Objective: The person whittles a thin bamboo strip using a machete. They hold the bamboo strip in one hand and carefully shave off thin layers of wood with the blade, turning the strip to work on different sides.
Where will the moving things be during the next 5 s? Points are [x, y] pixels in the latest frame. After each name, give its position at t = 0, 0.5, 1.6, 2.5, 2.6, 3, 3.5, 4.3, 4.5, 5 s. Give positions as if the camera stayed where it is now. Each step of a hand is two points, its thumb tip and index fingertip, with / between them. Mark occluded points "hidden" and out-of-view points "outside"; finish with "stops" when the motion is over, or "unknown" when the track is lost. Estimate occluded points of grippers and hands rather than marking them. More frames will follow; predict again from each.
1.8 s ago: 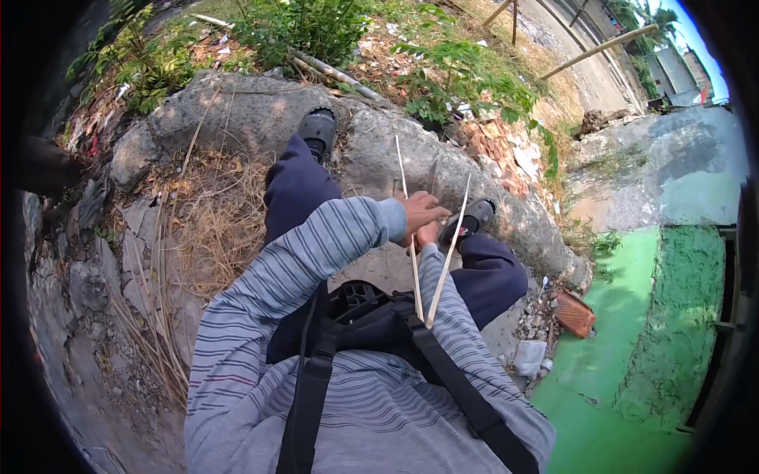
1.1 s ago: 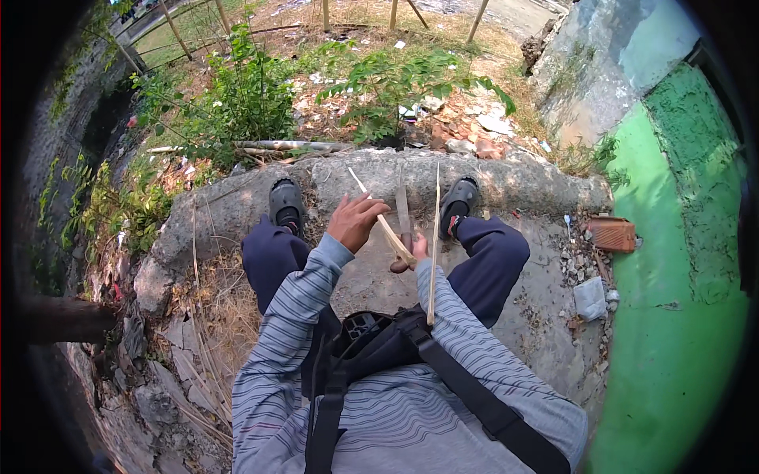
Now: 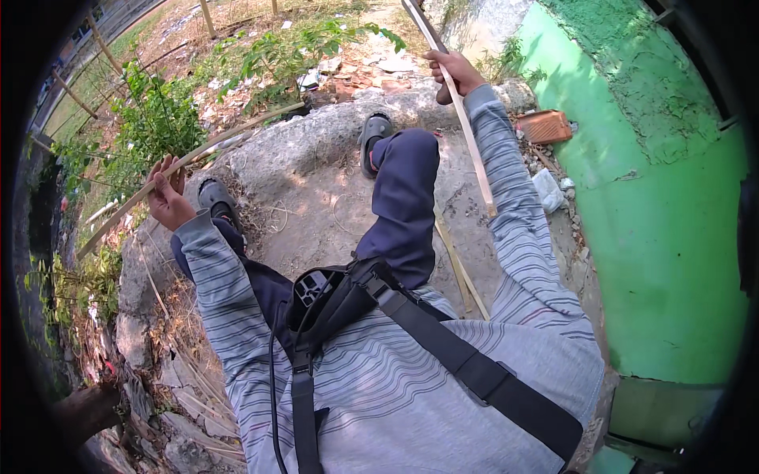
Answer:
machete with wooden handle: [432, 38] [436, 203] [448, 98] [280, 145] [280, 143] [276, 136] [252, 162] [238, 186] [248, 185] [245, 180]
long thin bamboo strip: [172, 169] [178, 179] [246, 186] [239, 199] [238, 206] [245, 178] [230, 147] [228, 164] [233, 161] [231, 157]
flat split bamboo strip: [460, 113] [439, 221] [380, 113] stops
left hand: [156, 176]/[158, 164] [176, 170]/[180, 160] [254, 187]/[257, 181] [266, 196]/[247, 153] [239, 183]/[213, 140] [178, 144]/[214, 162] [163, 142]/[195, 154] [164, 162]/[193, 178] [167, 158]/[196, 175] [166, 150]/[192, 168]
right hand: [424, 58]/[426, 61] [445, 246]/[457, 236] [445, 154]/[443, 164] [282, 203]/[288, 191] [283, 202]/[289, 190] [290, 191]/[295, 183] [305, 211]/[308, 208] [295, 222]/[305, 222] [299, 218]/[308, 218] [293, 213]/[303, 212]

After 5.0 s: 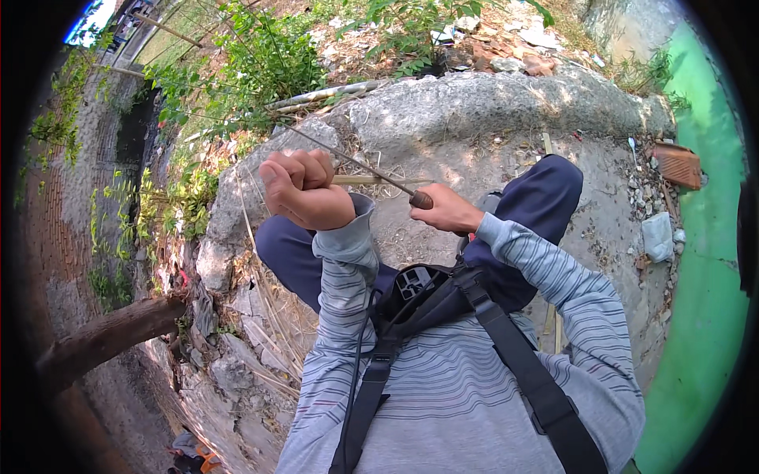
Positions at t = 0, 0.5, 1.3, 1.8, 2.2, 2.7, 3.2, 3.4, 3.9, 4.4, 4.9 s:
machete with wooden handle: [362, 166] [360, 167] [377, 172] [381, 170] [390, 173] [375, 170] [377, 170] [382, 171] [383, 172] [386, 173] [393, 175]
long thin bamboo strip: [346, 180] [334, 179] [333, 172] [331, 170] [332, 177] [332, 185] [332, 189] [341, 189] [344, 201] [342, 203] [351, 196]
left hand: [255, 169]/[294, 186] [245, 161]/[280, 180] [244, 149]/[277, 171] [243, 148]/[277, 167] unknown

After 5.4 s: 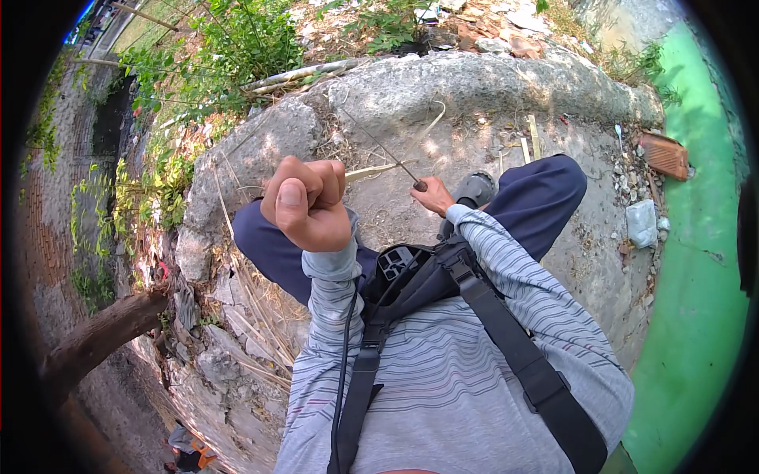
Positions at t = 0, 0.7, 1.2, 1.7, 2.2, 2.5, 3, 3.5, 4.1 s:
long thin bamboo strip: [355, 174] [365, 152] [376, 165] [361, 157] [345, 176] [355, 187] [366, 194] [341, 191] [348, 189]
left hand: [279, 181]/[301, 202] [281, 121]/[303, 154] [300, 135]/[315, 170] [383, 169]/[328, 120] [359, 145]/[372, 176] [367, 153]/[380, 182] [378, 154]/[389, 184] [351, 158]/[366, 184] [354, 156]/[372, 185]

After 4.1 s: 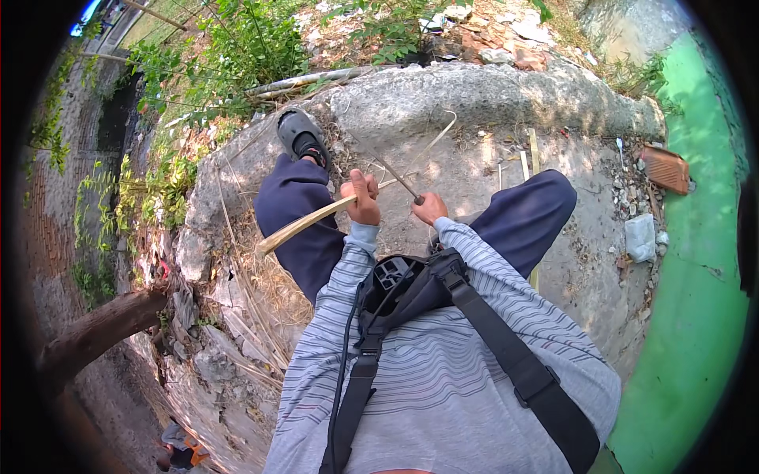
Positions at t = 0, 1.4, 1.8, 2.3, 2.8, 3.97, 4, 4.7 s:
machete with wooden handle: [391, 172] [367, 147] [369, 152] [357, 152] [354, 153] [422, 167] [420, 168] [418, 182]
long thin bamboo strip: [344, 203] [288, 212] [258, 234] [246, 241] [251, 240] [243, 246] [242, 247] [249, 236]
left hand: [350, 171]/[367, 199] [286, 178]/[306, 208] [247, 202]/[273, 229] [232, 210]/[260, 236] [228, 213]/[258, 240] [227, 212]/[260, 230] [223, 215]/[257, 232] [234, 207]/[265, 222]
right hand: [416, 202]/[421, 202] [394, 194]/[402, 197] [400, 200]/[404, 199] [395, 200]/[399, 197] [399, 194]/[404, 193] [429, 196]/[439, 195] [426, 201]/[436, 198] [427, 207]/[438, 204]

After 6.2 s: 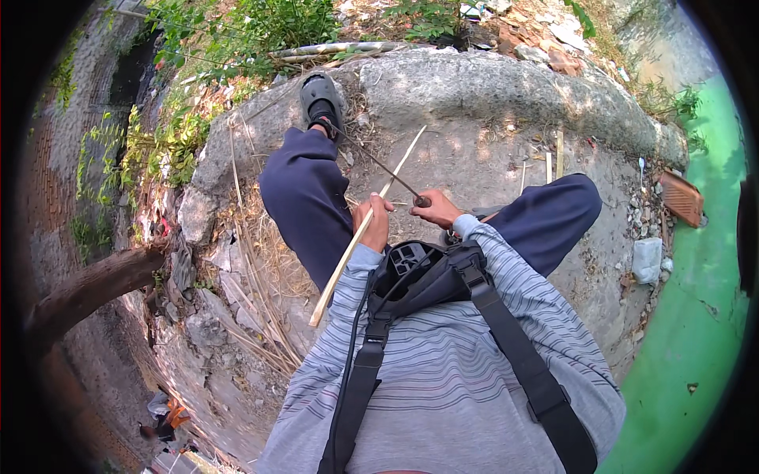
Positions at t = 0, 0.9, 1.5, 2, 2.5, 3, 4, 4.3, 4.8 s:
machete with wooden handle: [382, 166] [365, 167] [366, 164] [368, 155] [378, 149] [387, 143] [385, 145] [361, 160] [380, 148]
right hand: [410, 210]/[421, 207] [404, 200]/[411, 198] [403, 199]/[410, 197] [407, 189]/[413, 188] [416, 180]/[421, 180] [420, 177]/[424, 177] [409, 184]/[420, 185] [398, 197]/[406, 195] [410, 184]/[418, 186]

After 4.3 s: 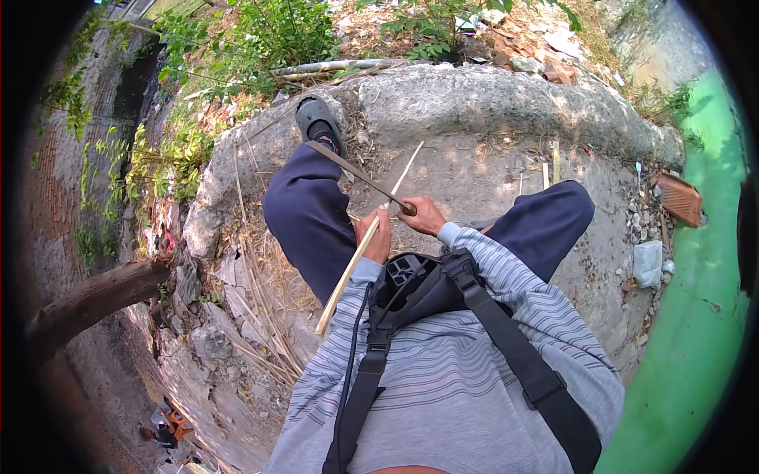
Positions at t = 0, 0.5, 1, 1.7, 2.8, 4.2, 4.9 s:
machete with wooden handle: [362, 177] [380, 164] [381, 157] [387, 161] [353, 41] [373, 112] [377, 113]
long thin bamboo strip: [371, 230] [375, 235] [374, 231] [390, 238] [355, 191] [396, 133] [395, 140]
left hand: [382, 207]/[382, 222] [386, 211]/[384, 225] [382, 211]/[383, 225] [387, 211]/[388, 216] [360, 180]/[377, 191] [396, 143]/[401, 162] [396, 148]/[397, 164]
right hand: [398, 213]/[406, 210] [410, 200]/[417, 201] [413, 190]/[418, 191] [416, 191]/[424, 189] [409, 98]/[434, 96] [409, 128]/[444, 113] [415, 136]/[446, 125]

